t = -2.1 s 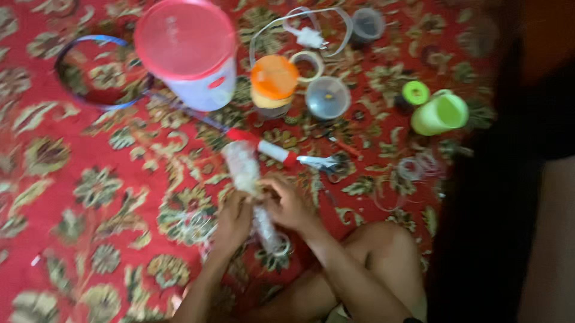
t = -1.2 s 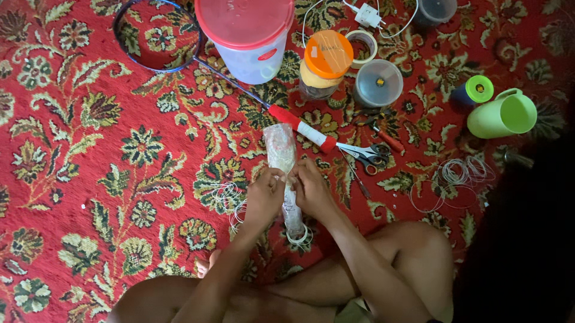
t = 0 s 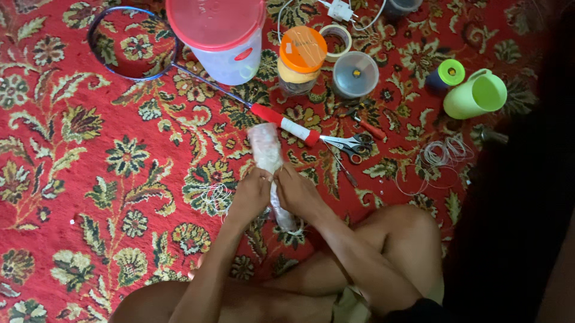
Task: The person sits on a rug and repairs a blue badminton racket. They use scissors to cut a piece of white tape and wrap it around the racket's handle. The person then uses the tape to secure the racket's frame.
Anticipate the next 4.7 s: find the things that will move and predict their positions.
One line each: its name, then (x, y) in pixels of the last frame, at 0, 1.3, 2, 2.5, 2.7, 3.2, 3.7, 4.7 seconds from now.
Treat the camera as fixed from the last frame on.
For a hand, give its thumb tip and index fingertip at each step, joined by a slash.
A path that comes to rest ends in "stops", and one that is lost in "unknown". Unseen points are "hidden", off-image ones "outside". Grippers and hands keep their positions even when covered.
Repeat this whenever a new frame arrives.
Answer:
rolled clear plastic bag bundle: (273, 174) (298, 117) (427, 65) (425, 72) stops
jar with orange lid: (300, 60) (300, 60) (300, 60) (295, 58) (343, 31) (423, 31) stops
large plastic container with pink lid: (220, 34) (220, 34) (220, 34) (220, 34) (220, 34) (220, 34) (246, 17) (300, 23)
left hand: (269, 180)/(270, 177) (240, 154)/(253, 158) (272, 149)/(254, 134) (317, 72)/(284, 35) (381, 58)/(337, 20) (418, 51)/(368, 55) (279, 42)/(260, 25) (326, 55)/(298, 11)
right hand: (277, 182)/(278, 182) (328, 161)/(338, 136) (454, 91)/(475, 83) (474, 97)/(491, 97) (434, 100)/(441, 104) (427, 98)/(420, 99) (455, 75)/(449, 77) (443, 75)/(444, 75)

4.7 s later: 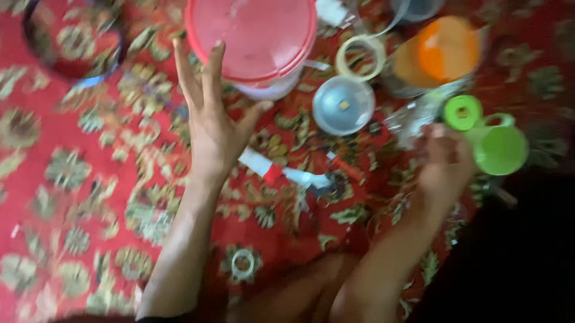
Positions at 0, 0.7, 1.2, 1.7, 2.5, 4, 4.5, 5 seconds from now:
blue badminton racket with red and white grip: (121, 72) (121, 72) (98, 77) (216, 175) (245, 221) (144, 87) (75, 70) (84, 113)
thin metal awl: (312, 214) (312, 214) hidden hidden hidden (252, 229) (205, 252) (182, 250)
left hand: (271, 100)/(220, 47) (228, 235)/(233, 219) (139, 202)/(140, 189) (63, 202)/(62, 185) (91, 200)/(103, 178) (163, 219)/(164, 208) (118, 225)/(113, 209) (171, 226)/(178, 208)
right hand: (437, 131)/(438, 129) (437, 132)/(435, 137) (240, 163)/(250, 148) (355, 226)/(349, 201) (273, 215)/(276, 209) (266, 230)/(252, 220) (212, 286)/(213, 279) (199, 285)/(182, 263)

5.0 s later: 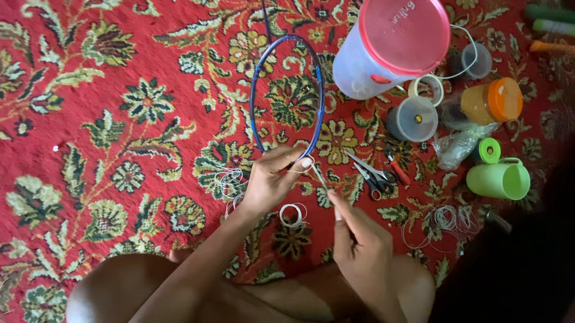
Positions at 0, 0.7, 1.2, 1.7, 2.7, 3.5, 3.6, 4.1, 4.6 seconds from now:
blue badminton racket with red and white grip: (273, 45) (274, 50) (272, 49) (272, 54) (268, 61) (273, 66) (273, 69) (286, 91) (321, 113)
thin metal awl: (324, 184) (322, 180) (323, 181) (323, 183) (315, 182) (329, 199) (334, 206) hidden hidden
left hand: (308, 164)/(310, 152) (309, 165)/(309, 156) (309, 164)/(309, 158) (311, 167)/(310, 160) (305, 167)/(307, 168) (302, 169)/(307, 167) (304, 170)/(308, 169) (323, 196)/(324, 193) (286, 143)/(278, 139)
right hand: (338, 216)/(333, 192) (335, 211)/(330, 187) (333, 211)/(329, 186) (338, 214)/(330, 189) (327, 208)/(320, 186) (330, 212)/(325, 222) (329, 222)/(342, 216) (345, 169)/(347, 155) (375, 194)/(367, 187)

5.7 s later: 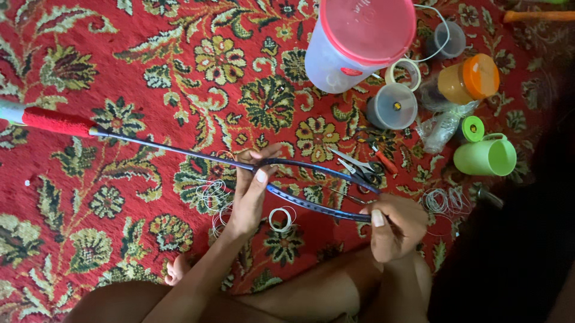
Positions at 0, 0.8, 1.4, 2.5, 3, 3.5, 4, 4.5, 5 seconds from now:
blue badminton racket with red and white grip: (256, 168) (261, 185) (259, 176) (246, 154) (258, 82) (252, 101) (247, 102) (239, 109) (227, 153)
thin metal awl: (352, 198) (346, 198) (346, 197) (378, 198) (327, 193) hidden hidden hidden hidden
left hand: (264, 172)/(262, 158) (315, 227)/(263, 176) (315, 215)/(267, 163) (230, 178)/(248, 148) (250, 150)/(272, 131) (285, 179)/(295, 150) (293, 187)/(298, 147) (292, 186)/(298, 148) (309, 195)/(320, 172)
right hand: (378, 214)/(363, 211) (385, 187)/(372, 198) (389, 183)/(375, 193) (412, 216)/(380, 166) (374, 174)/(353, 186) (370, 176)/(354, 187) (372, 173)/(359, 183) (367, 171)/(353, 180) (366, 169)/(360, 175)

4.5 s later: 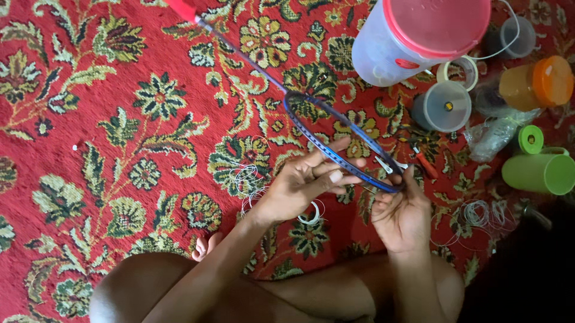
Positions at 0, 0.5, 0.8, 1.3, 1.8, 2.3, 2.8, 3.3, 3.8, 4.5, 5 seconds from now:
blue badminton racket with red and white grip: (287, 92) (269, 138) (268, 135) (266, 143) (265, 148) (266, 146) (275, 140) (295, 111) (255, 91) (274, 125) (266, 118)
thin metal awl: hidden hidden hidden hidden hidden hidden hidden (378, 190) (405, 211) stops
left hand: (340, 178)/(350, 140) (356, 189)/(371, 167) (355, 194)/(371, 172) (365, 204)/(381, 184) (369, 205)/(382, 195) (369, 207)/(380, 206) (360, 215)/(382, 196) (332, 196)/(349, 163) (328, 154)/(325, 141) (331, 161)/(337, 155) (327, 161)/(333, 155)
right hand: (413, 172)/(397, 180) (411, 169)/(404, 176) (409, 169)/(403, 178) (407, 167)/(403, 178) (407, 168)/(405, 179) (405, 166)/(406, 178) (420, 167)/(419, 185) (496, 204)/(433, 212) (385, 248)/(416, 226) (399, 291)/(400, 265) (401, 284)/(398, 257)

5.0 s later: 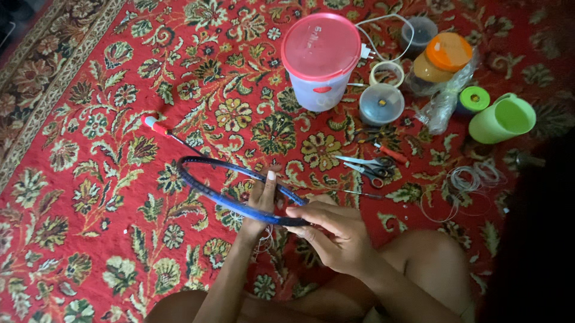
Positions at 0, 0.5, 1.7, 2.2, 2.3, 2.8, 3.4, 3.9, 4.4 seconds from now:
blue badminton racket with red and white grip: (199, 157) (239, 140) (239, 112) (240, 114) (242, 113) (241, 114) (241, 113) (270, 113) (290, 129)
left hand: (273, 174)/(284, 170) (258, 173)/(262, 159) (262, 194)/(247, 155) (245, 192)/(233, 152) (246, 192)/(234, 151) (244, 192)/(235, 153) (247, 191)/(239, 154) (318, 211)/(307, 192) (275, 178)/(276, 173)
right hand: (300, 227)/(291, 209) (351, 177)/(352, 156) (299, 207)/(295, 176) (290, 221)/(290, 180) (288, 221)/(287, 179) (286, 224)/(285, 181) (287, 224)/(286, 184) (361, 176)/(347, 162) (418, 140)/(396, 141)

